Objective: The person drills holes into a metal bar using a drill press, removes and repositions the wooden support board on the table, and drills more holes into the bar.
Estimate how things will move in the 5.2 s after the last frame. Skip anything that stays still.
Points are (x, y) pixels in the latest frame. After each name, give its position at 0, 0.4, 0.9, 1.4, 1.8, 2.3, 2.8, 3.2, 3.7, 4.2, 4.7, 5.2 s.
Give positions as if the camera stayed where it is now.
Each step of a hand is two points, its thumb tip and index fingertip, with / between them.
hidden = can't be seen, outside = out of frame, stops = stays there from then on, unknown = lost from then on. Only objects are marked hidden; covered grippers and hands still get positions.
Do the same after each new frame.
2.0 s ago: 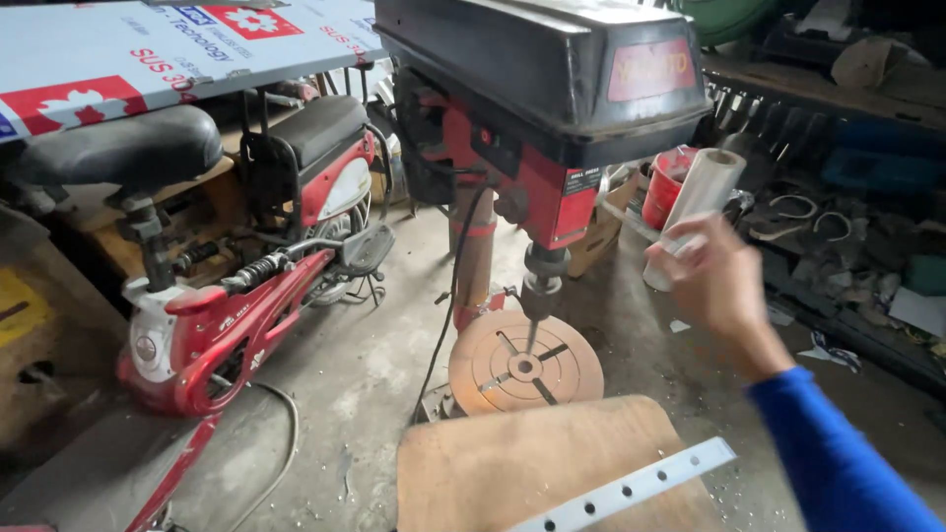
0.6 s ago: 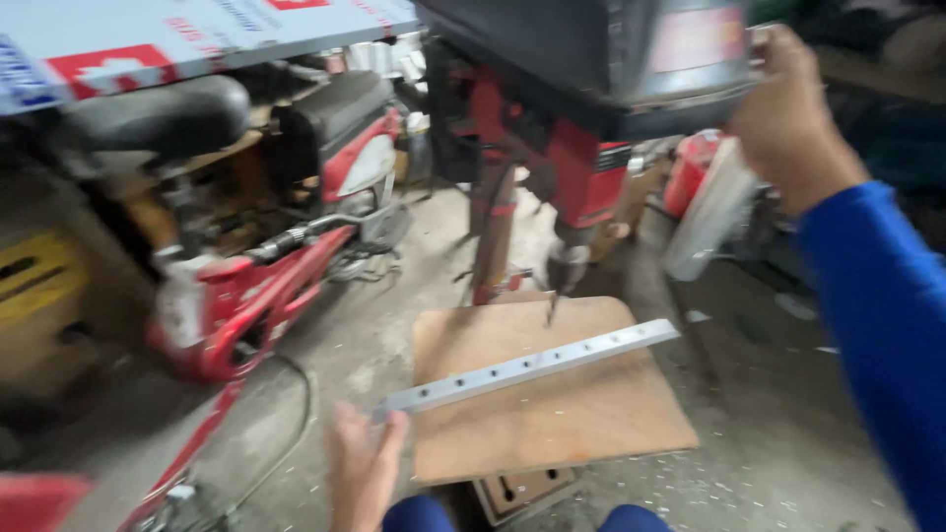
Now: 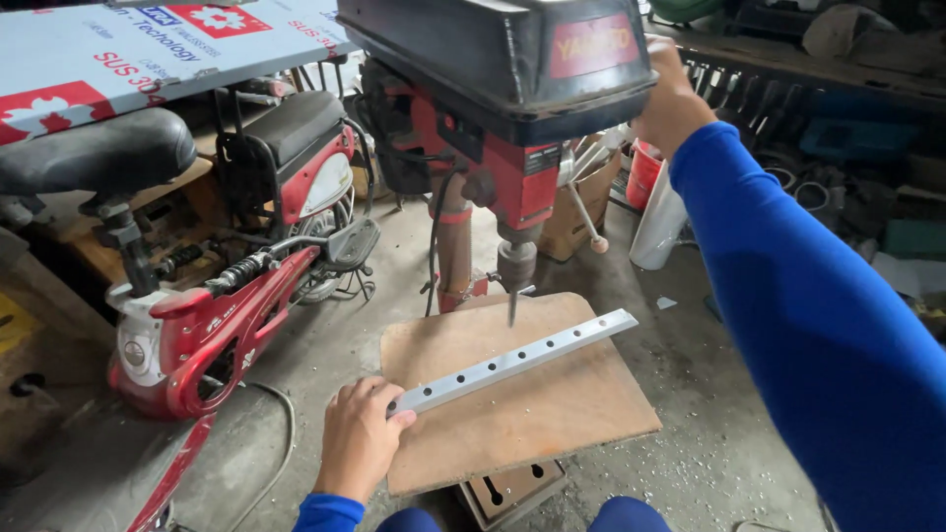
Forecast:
silver metal bar with holes: (514, 361) (516, 370) (506, 380) (501, 367) (496, 371) (500, 369) (495, 372) (495, 372) (499, 357) (455, 358) (445, 359) (427, 359)
drill press feed handle: (646, 89) (641, 116) (634, 153) (634, 153) (634, 153) (634, 153) (639, 171) (640, 138) (651, 120) (645, 120) (631, 130) (625, 131)
left hand: (410, 416)/(399, 390) (414, 430)/(402, 401) (382, 441)/(365, 385) (373, 408)/(363, 391) (368, 405)/(360, 385) (370, 401)/(359, 379) (521, 445)/(516, 420) (534, 472)/(529, 444) (493, 385)/(473, 359) (429, 372)/(418, 362) (472, 363)/(456, 353) (489, 358)/(470, 336)
right hand: (620, 84)/(616, 64) (670, 209)/(686, 218) (639, 355)/(631, 321) (633, 358)/(632, 332) (638, 364)/(638, 339) (643, 363)/(639, 339) (696, 175)/(663, 179) (690, 74)/(649, 93) (680, 37)/(638, 46) (666, 42)/(637, 39) (661, 38)/(622, 40) (627, 60)/(611, 57)

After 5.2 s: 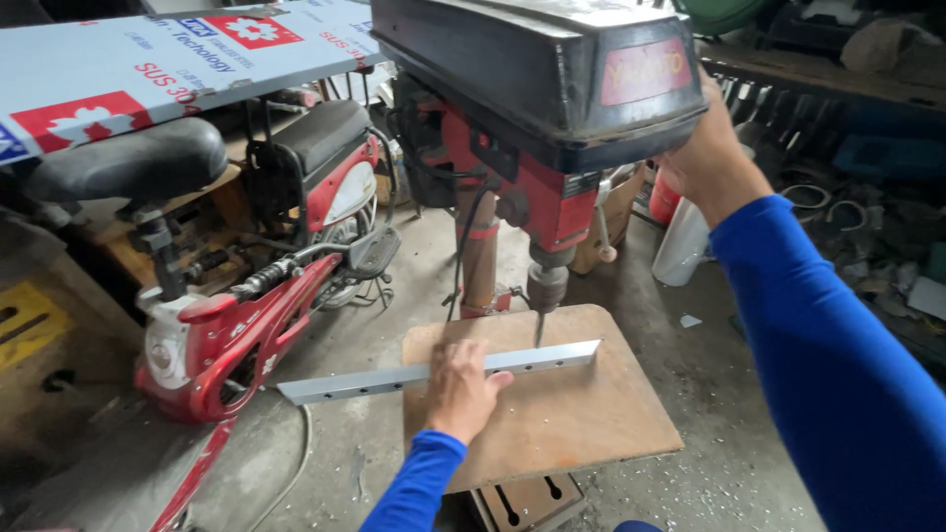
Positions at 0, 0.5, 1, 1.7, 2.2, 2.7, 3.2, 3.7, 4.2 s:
silver metal bar with holes: (443, 371) (434, 370) (427, 369) stops
drill press feed handle: (661, 152) (659, 151) (663, 151) (658, 153) (641, 159) (653, 158) stops
right hand: (658, 76)/(642, 73) (671, 63)/(649, 61) (669, 62)/(646, 61) (662, 76)/(652, 71) (657, 70)/(646, 74) (670, 67)/(648, 65) (680, 70)/(654, 72) (681, 72)/(649, 71) (689, 76)/(653, 74)

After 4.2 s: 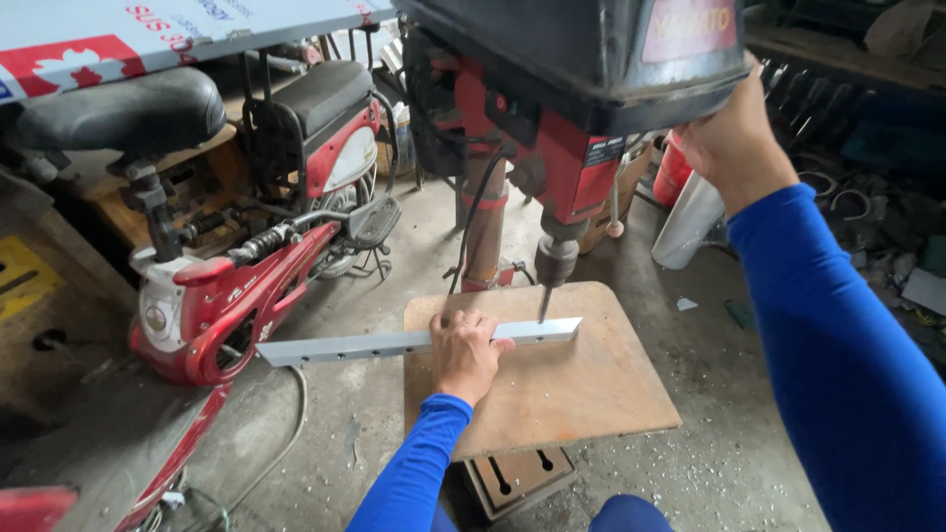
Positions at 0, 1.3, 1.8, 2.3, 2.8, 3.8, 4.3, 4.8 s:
left hand: (511, 340)/(495, 331) (514, 338)/(499, 325) (510, 341)/(496, 331) (515, 340)/(497, 322) (668, 432)/(661, 382) (513, 341)/(495, 329) (517, 348)/(507, 327) (587, 354)/(568, 335)
right hand: (717, 44)/(679, 41) outside/(685, 2) outside/(691, 5) outside/(693, 11) outside outside/(702, 12) (769, 19)/(730, 35) (763, 15)/(726, 28)

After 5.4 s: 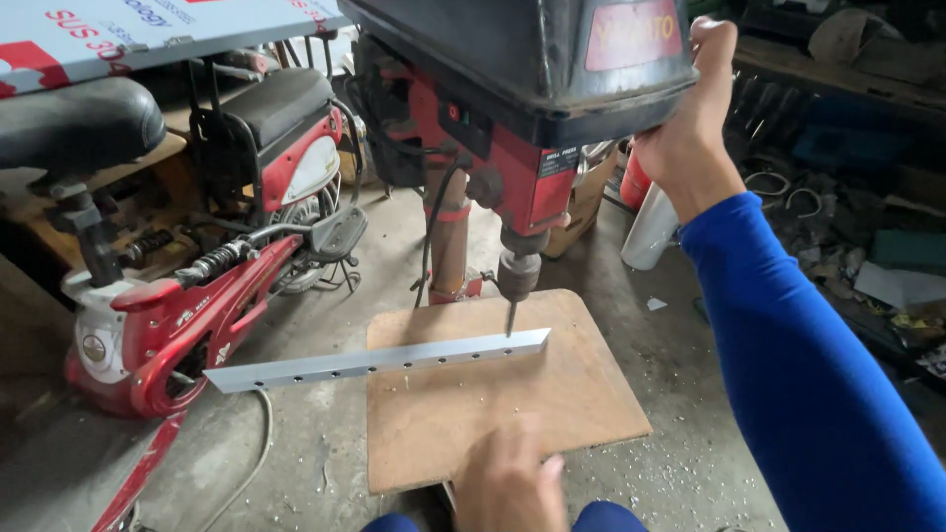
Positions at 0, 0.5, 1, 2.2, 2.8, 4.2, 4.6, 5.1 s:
left hand: (554, 457)/(527, 407) (546, 450)/(504, 411) (546, 431)/(513, 398) (480, 373)/(451, 349) (489, 350)/(473, 339) stops
right hand: (708, 24)/(663, 29) (708, 12)/(657, 20) (712, 19)/(659, 20) (701, 19)/(655, 29) (702, 21)/(659, 27) (719, 28)/(683, 51) (721, 46)/(700, 90) (716, 38)/(709, 90)

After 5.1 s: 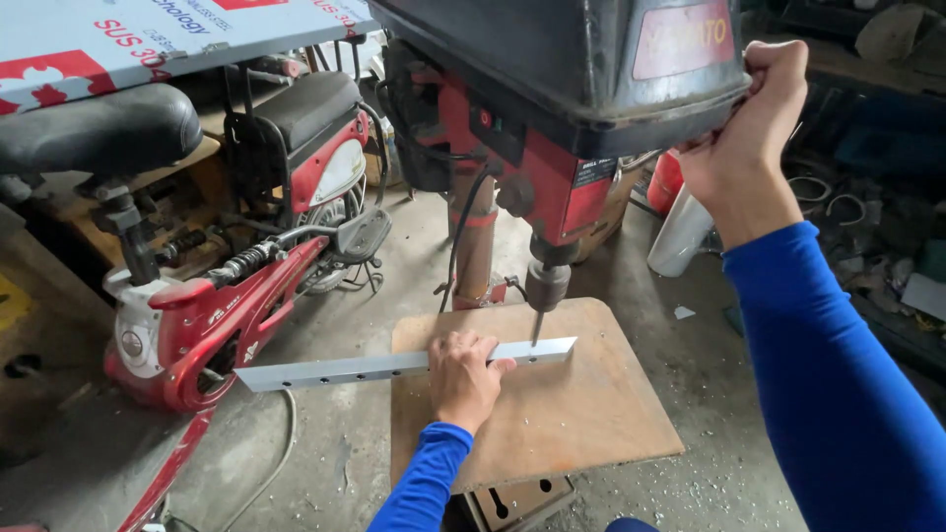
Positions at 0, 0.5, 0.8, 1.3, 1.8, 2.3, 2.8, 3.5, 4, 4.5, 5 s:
drill press feed handle: (683, 146) (673, 147) (667, 172) (666, 177) (667, 168) (676, 163) (674, 149) (677, 153) (676, 151) (680, 155) (693, 151)
right hand: (770, 42)/(759, 97) (785, 59)/(760, 115) (785, 97)/(753, 141) (802, 121)/(754, 149) (784, 97)/(743, 113) (790, 92)/(757, 128) (768, 49)/(752, 91) (774, 59)/(767, 119) (772, 60)/(762, 122) (775, 79)/(761, 133) (814, 78)/(754, 124)

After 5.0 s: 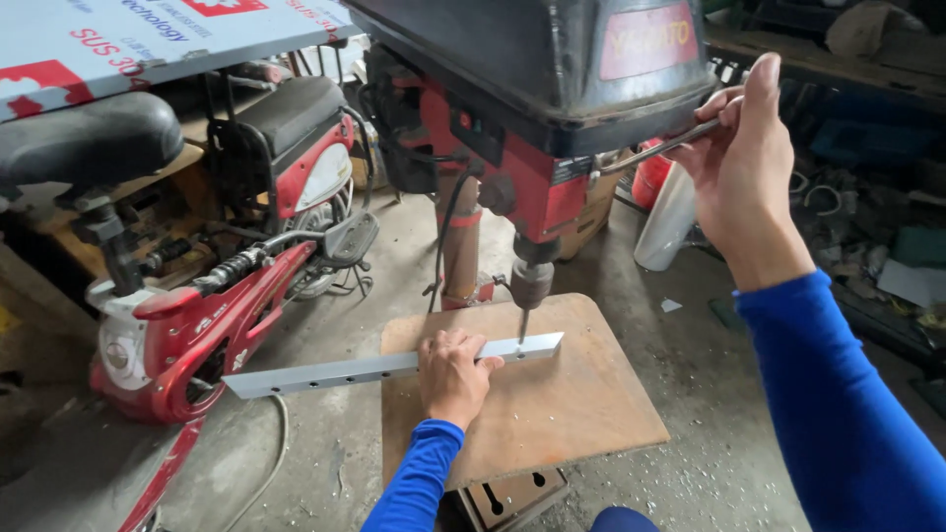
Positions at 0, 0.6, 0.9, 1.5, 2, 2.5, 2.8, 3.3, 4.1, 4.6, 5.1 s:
drill press feed handle: (665, 146) (680, 161) (680, 161) (664, 135) (652, 168) (650, 153) (652, 180) (647, 162) (645, 166) (646, 172) (645, 189)
right hand: (776, 73)/(723, 118) (771, 396)/(770, 246) (810, 412)/(796, 272) (743, 16)/(703, 34) (752, 95)/(732, 152) (747, 82)/(731, 130) (752, 115)/(730, 172) (747, 98)/(734, 156) (746, 103)/(729, 160) (754, 120)/(730, 178) (748, 144)/(727, 199)

